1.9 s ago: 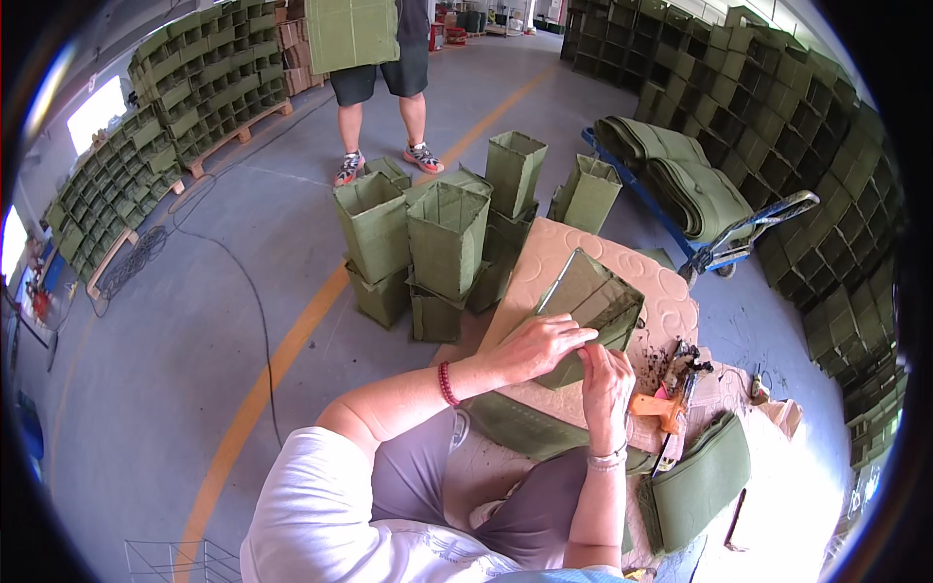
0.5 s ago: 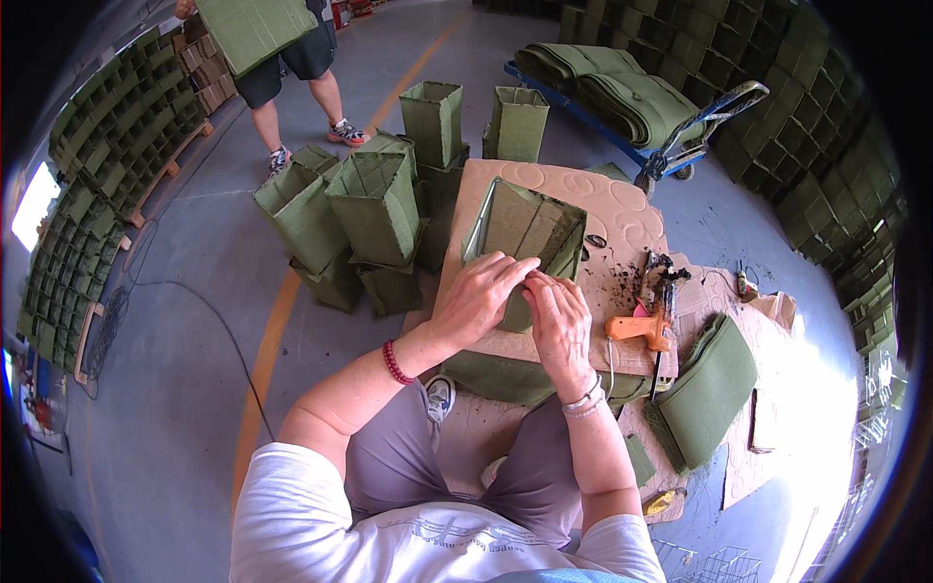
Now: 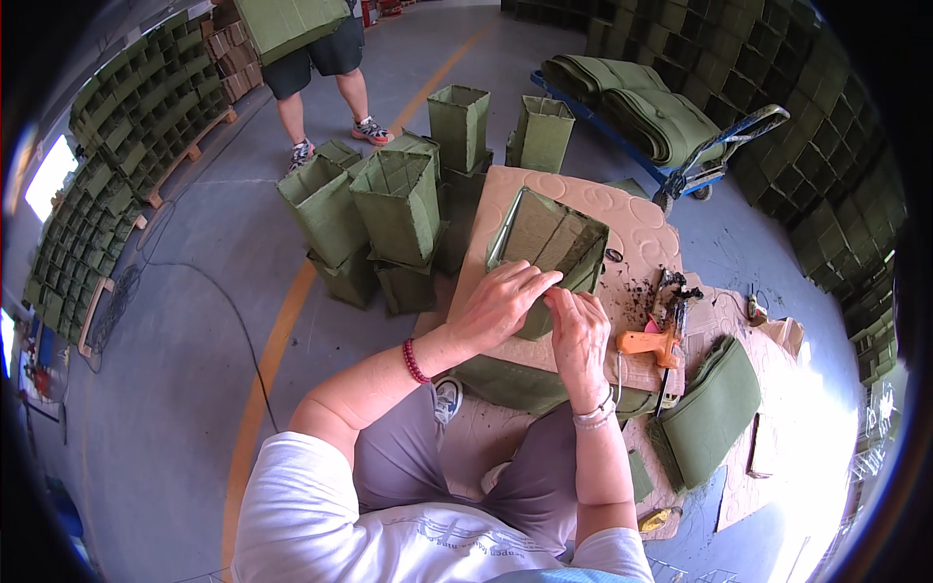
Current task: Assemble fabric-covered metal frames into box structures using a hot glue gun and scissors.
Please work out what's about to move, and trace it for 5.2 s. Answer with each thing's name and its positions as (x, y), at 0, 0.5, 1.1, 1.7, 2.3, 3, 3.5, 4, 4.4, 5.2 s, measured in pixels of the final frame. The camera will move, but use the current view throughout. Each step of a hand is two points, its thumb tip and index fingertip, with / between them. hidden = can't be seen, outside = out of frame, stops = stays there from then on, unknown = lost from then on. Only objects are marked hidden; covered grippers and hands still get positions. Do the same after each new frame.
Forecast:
left hand: (530, 294)/(557, 272) (529, 292)/(556, 270) (537, 295)/(559, 271) (547, 302)/(573, 277) (549, 301)/(561, 278) (551, 302)/(572, 271) (559, 295)/(578, 269) (563, 284)/(578, 264) (457, 103)/(467, 94) (353, 58)/(352, 36)
right hand: (554, 305)/(552, 301) (556, 305)/(551, 293) (557, 297)/(559, 300) (570, 299)/(572, 299) (559, 308)/(560, 308) (564, 301)/(565, 299) (574, 295)/(574, 293) (578, 282)/(573, 279) (573, 285)/(565, 271) (568, 285)/(562, 275)

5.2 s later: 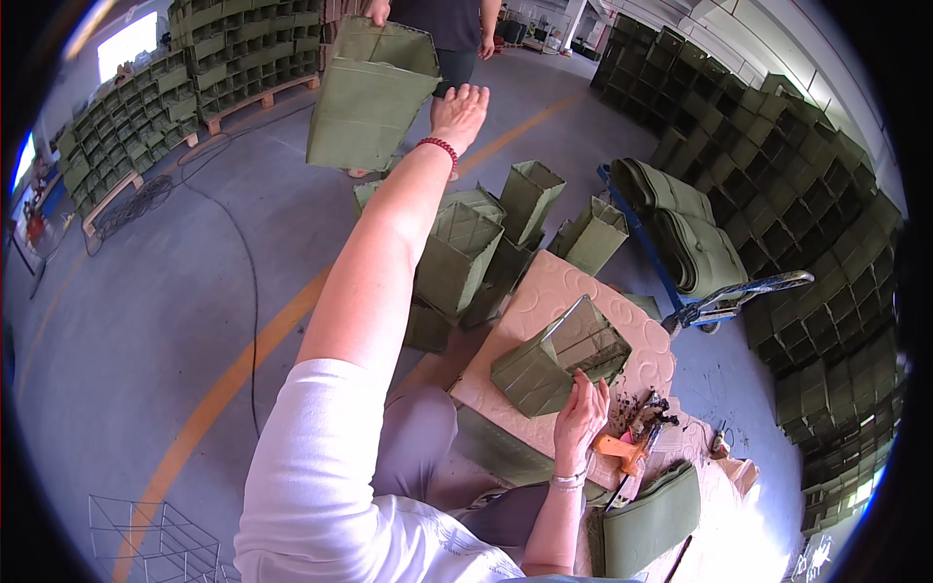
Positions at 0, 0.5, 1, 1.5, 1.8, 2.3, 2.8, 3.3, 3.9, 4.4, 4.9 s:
left hand: (476, 109)/(483, 88) (501, 139)/(518, 115) (571, 208)/(576, 173) (635, 365)/(667, 355) (597, 410)/(632, 374) (560, 383)/(572, 368) (564, 379)/(566, 374) (566, 377)/(586, 364) (565, 370)/(577, 363) (405, 162)/(405, 144) (352, 165)/(342, 158)
right hand: (581, 386)/(579, 376) (578, 389)/(577, 383) (574, 389)/(574, 381) (575, 389)/(576, 380) (574, 390)/(575, 380) (575, 380)/(577, 386) (582, 388)/(587, 380) (580, 382)/(581, 379) (597, 358)/(616, 350) (605, 372)/(621, 356) (604, 374)/(622, 358)

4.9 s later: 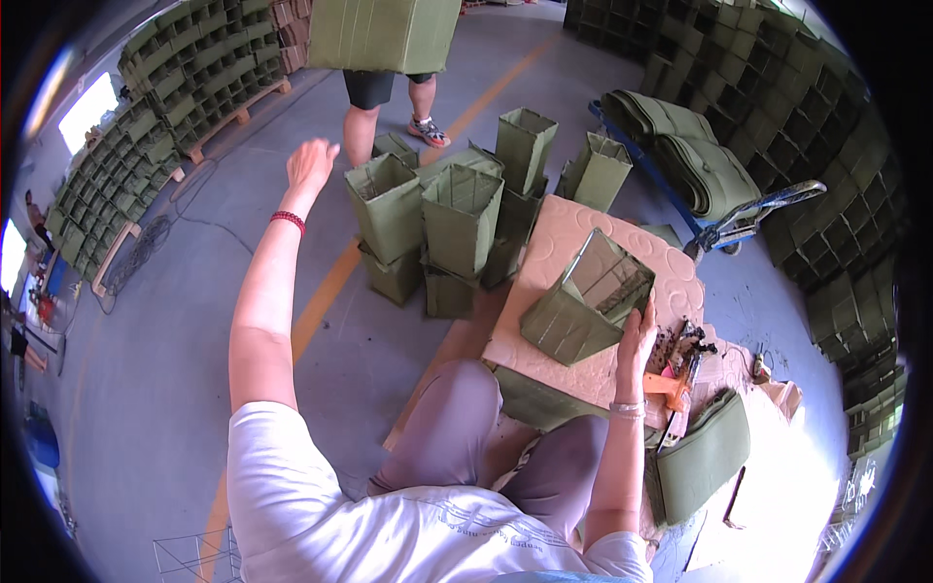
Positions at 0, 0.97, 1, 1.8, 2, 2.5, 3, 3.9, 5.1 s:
large green fabric-covered wire box: (382, 29) (382, 29) (382, 29) (382, 29) (382, 29) (382, 29) (250, 166) (309, 328) (307, 335)
left hand: (334, 152)/(323, 148) (407, 21)/outside (399, 25)/outside (600, 314)/(617, 291) (489, 105)/(493, 79) outside (222, 83)/(188, 93) (347, 339)/(339, 351) (564, 300)/(550, 268)
right hand: (633, 310)/(648, 290) (633, 311)/(647, 292) (632, 310)/(647, 290) (634, 308)/(649, 290) (632, 310)/(645, 291) (638, 314)/(652, 295) (645, 314)/(654, 298) (659, 310)/(667, 295) (649, 309)/(657, 293)

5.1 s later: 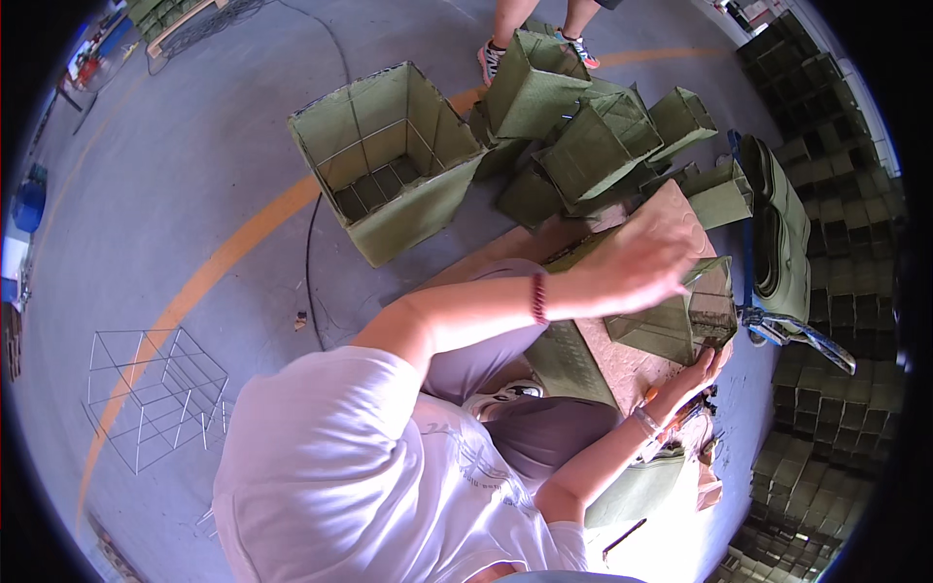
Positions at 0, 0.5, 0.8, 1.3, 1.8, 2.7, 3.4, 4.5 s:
left hand: (672, 294)/(680, 259) (675, 336)/(696, 323) (680, 344)/(688, 330) (676, 337)/(688, 327) (688, 346)/(686, 332) (694, 347)/(687, 333) (687, 341)/(681, 334) (691, 340)/(689, 330)
right hand: (711, 349)/(721, 340) (711, 352)/(718, 348) (710, 354)/(718, 349) (709, 349)/(717, 343) (713, 342)/(722, 337) (711, 339)/(723, 333) (713, 341)/(731, 338) (695, 346)/(699, 332)

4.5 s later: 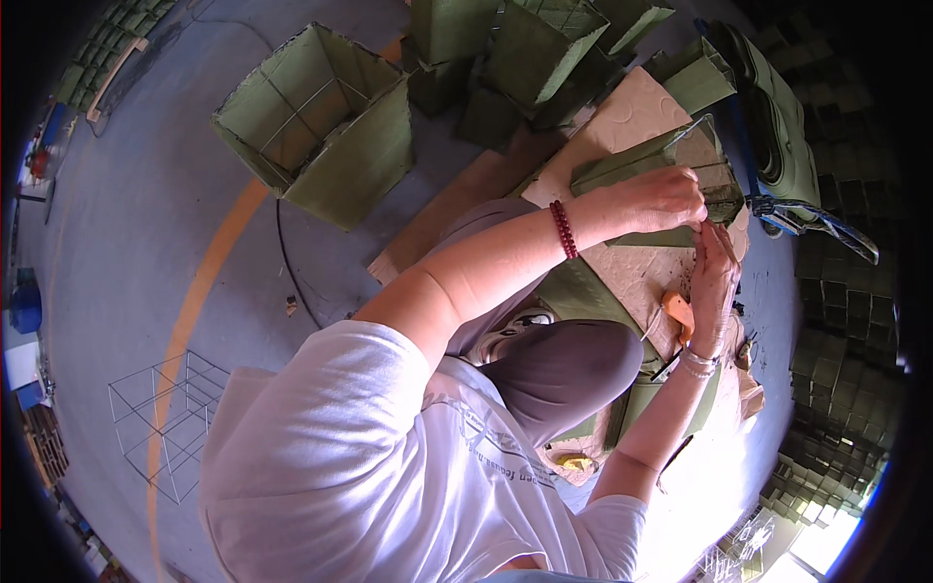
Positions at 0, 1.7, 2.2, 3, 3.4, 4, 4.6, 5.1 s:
small green fabric-covered wire box: (668, 178) (643, 203) (647, 200) (653, 194) (666, 188) (667, 189) (673, 187) (667, 181)
large green fabric-covered wire box: (318, 125) (249, 196) (248, 207) (251, 164) (321, 88) stops
left hand: (695, 228)/(690, 217) (165, 222)/(174, 229) (163, 248)/(178, 256) (166, 170)/(179, 180) (326, 58)/(311, 71) (636, 140)/(617, 135) (685, 228)/(678, 214) (696, 215)/(695, 198)

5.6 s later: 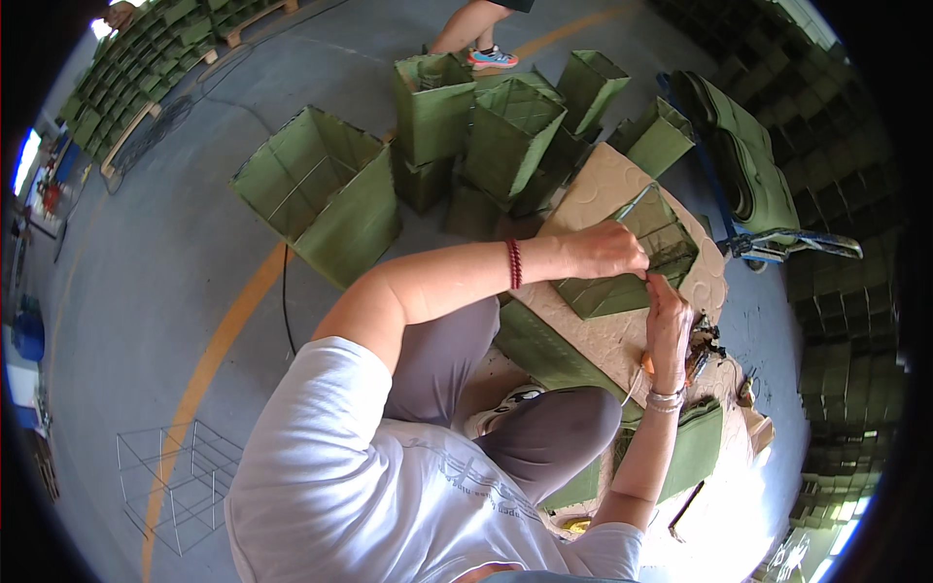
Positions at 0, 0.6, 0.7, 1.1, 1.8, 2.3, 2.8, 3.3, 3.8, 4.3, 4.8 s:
small green fabric-covered wire box: (630, 254) (642, 256) (634, 253) (647, 258) (645, 250) (634, 246) (650, 241) (642, 248) (644, 268) (638, 256) (624, 225)
left hand: (638, 276)/(633, 267) (615, 262)/(628, 253) (619, 260)/(622, 252) (627, 272)/(627, 262) (627, 261)/(639, 255) (671, 178)/(665, 172) (653, 198)/(670, 175) (656, 198)/(671, 186) (640, 205)/(662, 194) (640, 208)/(663, 191) (632, 174)/(650, 164)
right hand: (652, 290)/(651, 280) (639, 289)/(647, 262) (640, 286)/(644, 259) (640, 290)/(649, 267) (643, 272)/(651, 259) (686, 265)/(680, 266) (700, 247)/(699, 237) (701, 258)/(701, 245) (680, 304)/(663, 286) (671, 351)/(667, 336) (467, 568)/(466, 557)

